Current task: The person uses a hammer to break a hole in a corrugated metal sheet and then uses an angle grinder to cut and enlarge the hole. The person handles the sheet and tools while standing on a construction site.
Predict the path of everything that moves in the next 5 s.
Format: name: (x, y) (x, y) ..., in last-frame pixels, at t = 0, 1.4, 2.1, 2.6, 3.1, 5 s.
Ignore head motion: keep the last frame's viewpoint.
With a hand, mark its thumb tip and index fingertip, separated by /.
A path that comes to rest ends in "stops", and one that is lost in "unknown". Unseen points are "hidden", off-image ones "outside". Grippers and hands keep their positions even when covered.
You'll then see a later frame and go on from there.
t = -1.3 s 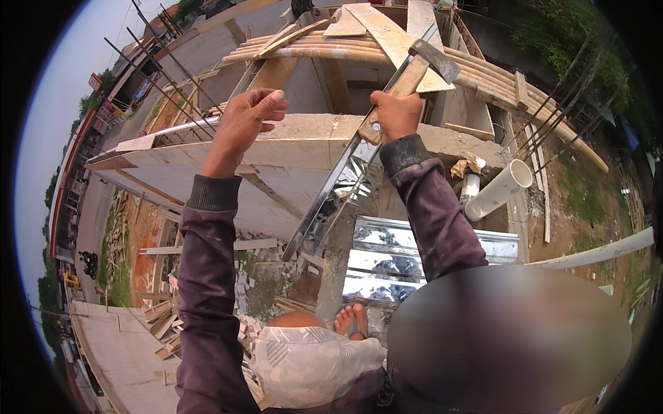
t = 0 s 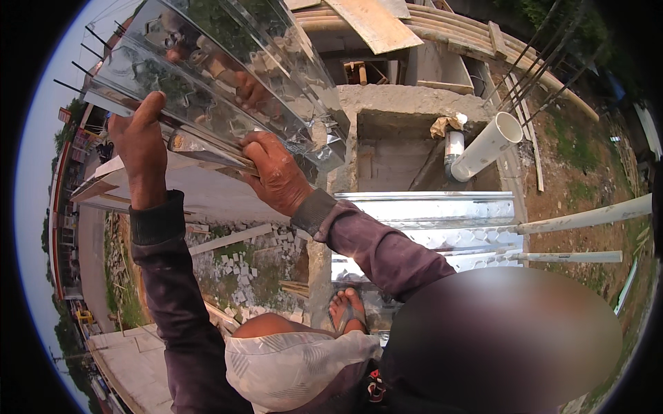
corrugated metal sheet with jagged hole: (233, 78) (259, 117) (256, 124) (245, 128) (247, 131) (239, 112)
wooden-handled hammer: (212, 152) (349, 163) (348, 168) (362, 160) (346, 164) (358, 169)
left hand: (156, 98)/(152, 91) (199, 104)/(199, 101) (179, 112)/(175, 100) (169, 128)/(167, 104) (176, 118)/(173, 105) (153, 118)/(157, 115)
right hand: (248, 174)/(251, 157) (355, 190)/(364, 185) (349, 185)/(353, 191) (359, 173)/(362, 178) (346, 179)/(350, 184) (352, 180)/(355, 186)

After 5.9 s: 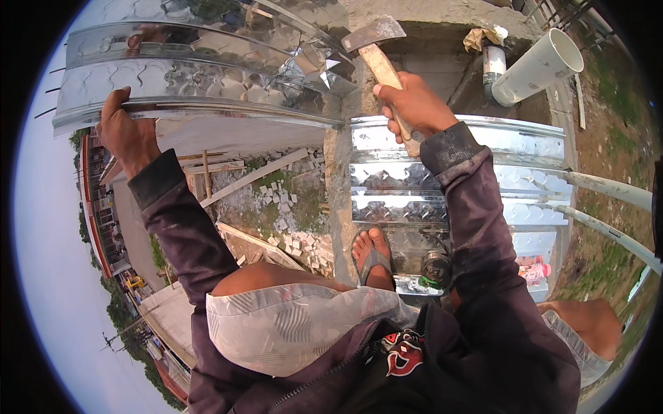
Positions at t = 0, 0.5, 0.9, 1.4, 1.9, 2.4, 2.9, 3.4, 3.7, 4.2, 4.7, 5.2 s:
corrugated metal sheet with jagged hole: (207, 54) (215, 55) (205, 61) (220, 56) (226, 47) (232, 47) (240, 46) (229, 33) (229, 36) (218, 60) (319, 104) (328, 107)
wooden-handled hammer: (385, 75) (340, 102) (365, 100) (370, 99) (350, 110) (362, 113) (386, 68) (375, 66) (372, 63) (377, 80) (378, 87) (388, 97)
left hand: (123, 90)/(124, 84) (123, 94)/(123, 90) (123, 87)/(127, 84) (129, 78)/(131, 77) (138, 75)/(137, 72) (134, 66)/(137, 63) (143, 56)/(144, 54) (150, 49)/(152, 48) (148, 48)/(152, 46) (156, 133)/(156, 133) (282, 170)/(283, 167) (294, 176)/(294, 174)
right hand: (374, 89)/(380, 94) (347, 107)/(354, 112) (355, 114)/(361, 118) (342, 111)/(346, 120) (338, 116)/(340, 128) (357, 105)/(353, 118) (384, 106)/(386, 86) (396, 90)/(403, 79) (402, 74)/(409, 64) (371, 96)/(372, 104) (390, 100)/(395, 105) (394, 114)/(405, 114)

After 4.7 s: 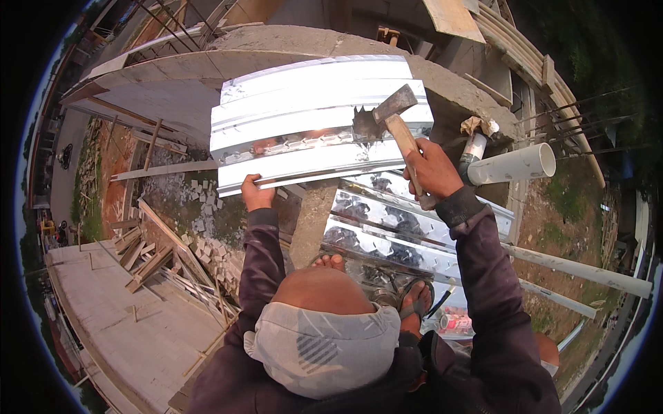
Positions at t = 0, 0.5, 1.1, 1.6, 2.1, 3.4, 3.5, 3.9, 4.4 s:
corrugated metal sheet with jagged hole: (316, 122) (321, 129) (323, 129) (329, 130) (326, 131) (330, 125) stops
wooden-handled hammer: (402, 135) (396, 144) (411, 140) (397, 149) (397, 148) (396, 161) (402, 142) (401, 150) (404, 126)
left hand: (254, 170)/(255, 167) (262, 180)/(261, 178) (259, 178)/(259, 176) (266, 178)/(265, 175) (262, 174)/(262, 172) stops
right hand: (409, 149)/(406, 154) (398, 160)/(403, 164) (405, 151)/(406, 158) (400, 160)/(404, 164) (403, 159)/(409, 166) (403, 170)/(412, 168) (408, 164)/(417, 163) (410, 173)/(418, 167) (425, 150)/(430, 140)

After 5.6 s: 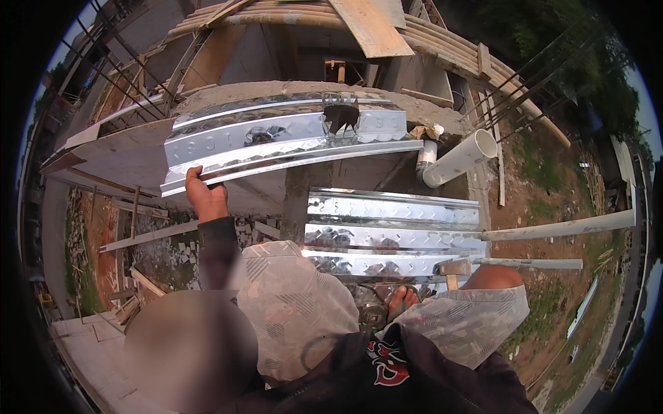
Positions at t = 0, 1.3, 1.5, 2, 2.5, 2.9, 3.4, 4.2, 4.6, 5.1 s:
corrugated metal sheet with jagged hole: (290, 132) (447, 65) (429, 106) (404, 145) (407, 145) (415, 140) (415, 143) (412, 157) (417, 141) (420, 132)
left hand: (194, 165)/(195, 166) (232, 93)/(232, 94) (278, 147)/(278, 145) (290, 193)/(294, 193) (292, 191)/(295, 191) (303, 181)/(303, 175) (267, 188)/(268, 184) (234, 181)/(253, 172) (265, 105)/(272, 110) (226, 103)/(240, 103)
right hand: (448, 306)/(456, 303) (524, 161)/(504, 145) (489, 191)/(476, 187) (457, 208)/(447, 210) (460, 213)/(451, 217) (483, 192)/(468, 192) (467, 215)/(460, 208) (466, 206)/(464, 202) (472, 188)/(470, 186) (477, 193)/(472, 180)

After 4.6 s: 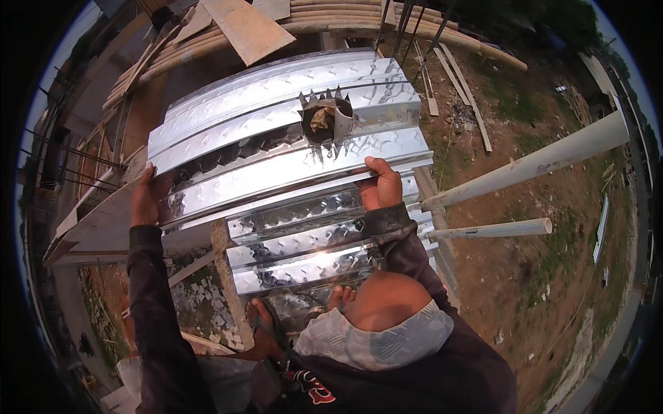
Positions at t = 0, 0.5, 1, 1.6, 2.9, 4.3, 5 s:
corrugated metal sheet with jagged hole: (285, 135) (283, 125) (272, 123) (281, 106) (284, 107) (208, 183) (214, 166)
left hand: (150, 166)/(163, 163) (128, 176)/(141, 169) (131, 192)/(141, 184) (134, 146)/(144, 141) (142, 148)/(152, 144) (84, 244)/(87, 232) (106, 204)/(117, 199)
right hand: (370, 159)/(369, 158) (357, 168)/(353, 153) (363, 145)/(357, 140) (376, 150)/(378, 155) outside (325, 183)/(326, 178) (319, 174)/(321, 167)

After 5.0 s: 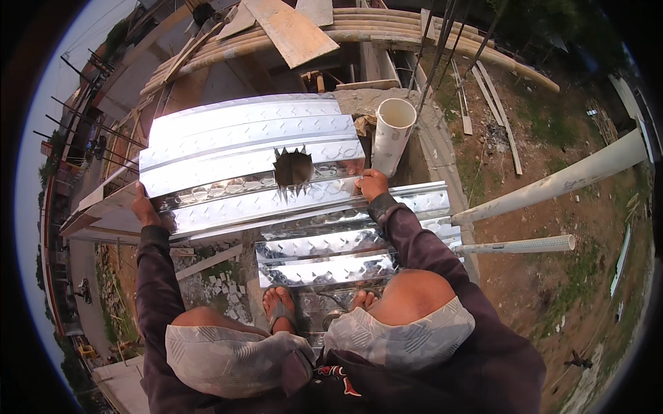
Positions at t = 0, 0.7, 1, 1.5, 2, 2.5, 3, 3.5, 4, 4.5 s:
corrugated metal sheet with jagged hole: (251, 164) (281, 165) (295, 165) (286, 173) (284, 166) (285, 166) (285, 166) hidden hidden hidden
left hand: (136, 187)/(147, 184) (185, 178)/(195, 176) (204, 178)/(210, 181) (196, 189)/(203, 190) (201, 188)/(209, 195) (206, 185)/(197, 187) (259, 114)/(256, 94) (463, 162)/(467, 145) (455, 174)/(463, 155) (431, 203)/(446, 181)
right hand: (352, 183)/(353, 176) (406, 231)/(407, 222) (409, 238)/(412, 227) (383, 208)/(386, 198) (380, 203)/(382, 200) (393, 196)/(393, 191) (373, 116)/(386, 97) (381, 114)/(391, 98) (361, 123)/(367, 112) (376, 134)/(385, 116)

